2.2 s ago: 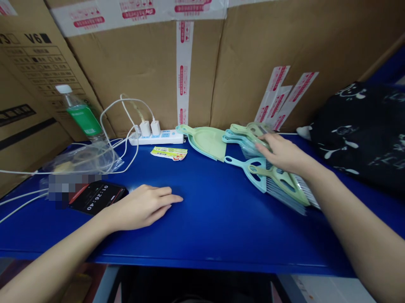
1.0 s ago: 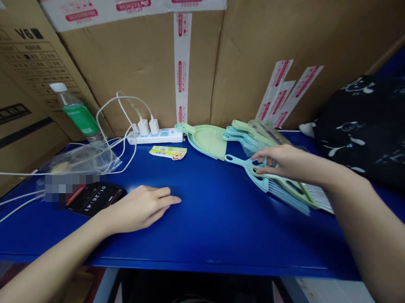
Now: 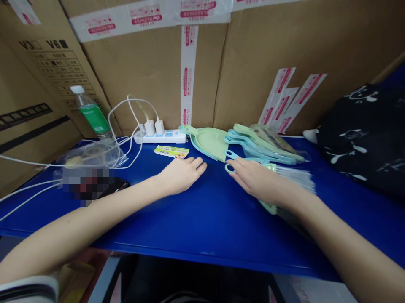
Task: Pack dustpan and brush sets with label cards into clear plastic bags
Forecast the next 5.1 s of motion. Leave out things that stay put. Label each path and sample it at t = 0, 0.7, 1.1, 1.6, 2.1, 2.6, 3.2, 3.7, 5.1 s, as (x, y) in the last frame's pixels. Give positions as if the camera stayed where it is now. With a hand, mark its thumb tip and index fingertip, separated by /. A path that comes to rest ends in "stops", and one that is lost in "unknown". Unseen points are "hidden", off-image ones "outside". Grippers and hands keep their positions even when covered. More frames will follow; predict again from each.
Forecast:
green hand brush with grey bristles: (273, 192) (288, 205) (286, 203) (281, 204) (274, 200) (240, 176) (202, 174) (182, 188) (188, 188)
green dustpan: (210, 141) (211, 141) (201, 142) (188, 167) (188, 180) (192, 185) (188, 191) (188, 194) (197, 199)
left hand: (194, 173)/(202, 166) (207, 153)/(206, 157) (197, 158)/(198, 162) (184, 192)/(188, 194) (186, 209)/(189, 212) (200, 221)/(211, 217) (196, 217)/(199, 217) (195, 216)/(200, 216) (183, 189)/(179, 184)
right hand: (229, 173)/(225, 169) (260, 186)/(247, 183) (253, 180)/(245, 180) (253, 181)/(243, 180) (241, 175)/(233, 176) (217, 184)/(198, 169) (190, 182)/(170, 172) (180, 175)/(167, 165) (199, 195)/(190, 175)

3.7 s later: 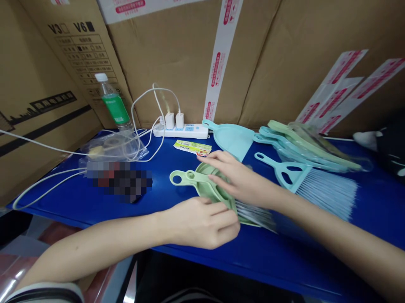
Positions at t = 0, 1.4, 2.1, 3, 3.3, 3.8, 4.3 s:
green dustpan: (220, 195) (230, 201) (229, 201) (231, 203) (232, 204) (237, 205) (237, 205)
left hand: (230, 222)/(234, 221) (212, 189)/(205, 182) (198, 174)/(207, 166) (200, 172)/(208, 167) (197, 168)/(206, 166) (205, 173)/(210, 172) (207, 174)/(211, 172)
right hand: (210, 173)/(194, 161) (229, 197)/(216, 173) (228, 187)/(218, 171) (233, 186)/(223, 174) (234, 186)/(221, 172) (235, 197)/(224, 173) (233, 207)/(224, 174)

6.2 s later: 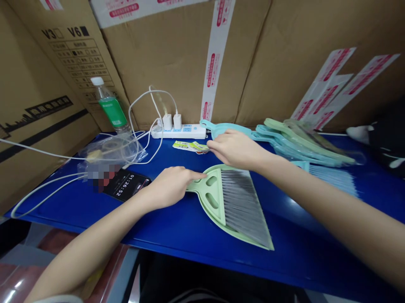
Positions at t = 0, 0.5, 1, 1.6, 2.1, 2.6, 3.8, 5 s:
yellow-green label card: (195, 147) (242, 171) (246, 201) (248, 205) (253, 210) (254, 212) (255, 213) (253, 205)
left hand: (185, 181)/(208, 178) (196, 178)/(209, 177) (200, 177)/(209, 180) (204, 178)/(211, 180) stops
right hand: (212, 149)/(212, 153) (249, 187)/(240, 191) (242, 205)/(232, 177) (242, 221)/(228, 176) (234, 197)/(225, 178) (236, 192)/(228, 183) (237, 192)/(226, 180) (247, 187)/(235, 166)

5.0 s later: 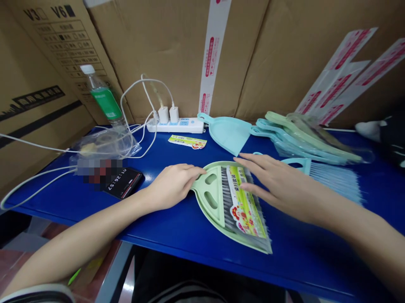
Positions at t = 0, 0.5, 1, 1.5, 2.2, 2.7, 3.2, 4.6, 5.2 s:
green hand brush with grey bristles: (221, 195) (225, 199) (225, 199) (225, 197) (232, 185) (244, 178) (241, 189) hidden (222, 197)
green dustpan: (227, 208) (232, 211) (231, 213) (231, 210) (237, 200) (250, 193) (248, 202) hidden (228, 213)
yellow-green label card: (245, 203) (250, 206) (250, 210) (251, 207) (260, 199) (274, 192) (270, 201) hidden (245, 213)
clear plastic bag: hidden hidden hidden (104, 144) (98, 158) (172, 175) (181, 177) (179, 170) (177, 170)
left hand: (196, 176)/(207, 175) (193, 179)/(210, 177) (145, 146)/(148, 146) (132, 155)/(133, 142) (134, 155)/(142, 152) (199, 214)/(215, 215) (199, 218)/(207, 217) (182, 179)/(190, 171) (185, 178)/(193, 172)
right hand: (239, 184)/(230, 162) (239, 167)/(230, 164) (242, 164)/(236, 174) (246, 167)/(239, 173) (255, 161)/(257, 169) (267, 154)/(267, 162) (268, 167)/(268, 170) unknown

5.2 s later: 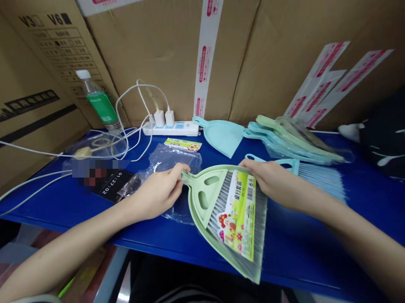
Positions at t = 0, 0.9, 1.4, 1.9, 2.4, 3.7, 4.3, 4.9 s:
green hand brush with grey bristles: (216, 199) (211, 192) (211, 191) (208, 199) (201, 199) (199, 183) (203, 184) (198, 182)
green dustpan: (222, 214) (216, 205) (217, 204) (214, 213) (207, 213) (204, 190) (208, 191) (203, 189)
yellow-green label card: (239, 214) (229, 205) (231, 204) (229, 214) (218, 215) (225, 186) (227, 188) (220, 183)
clear plastic bag: (172, 173) (179, 192) (167, 195) (174, 199) (173, 200) (195, 190) stops
left hand: (180, 181)/(188, 175) (192, 192)/(200, 190) (147, 166)/(151, 171) (168, 165)/(163, 177) (169, 166)/(163, 178) (161, 165)/(162, 171) (162, 166)/(164, 171) (158, 164)/(159, 169)
right hand: (251, 175)/(245, 182) (244, 172)/(237, 178) (243, 170)/(237, 177) (236, 168)/(232, 178) (226, 169)/(220, 176) (230, 166)/(221, 151) (223, 171)/(216, 164) (228, 173)/(225, 158)

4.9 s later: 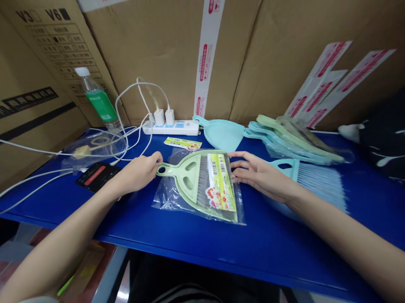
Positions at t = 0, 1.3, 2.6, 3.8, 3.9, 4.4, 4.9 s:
green hand brush with grey bristles: (197, 181) (190, 179) stops
green dustpan: (202, 189) (195, 187) (194, 190) stops
yellow-green label card: (220, 183) (213, 184) (212, 188) (206, 187) stops
clear plastic bag: (197, 189) (204, 192) (202, 195) stops
left hand: (157, 163)/(159, 168) (152, 160)/(154, 164) (151, 160)/(153, 162) stops
right hand: (228, 172)/(225, 158) (234, 170)/(230, 164) (229, 177)/(219, 173) (214, 184)/(209, 173) (215, 184)/(209, 172) (214, 183)/(213, 174) (232, 175)/(227, 167)

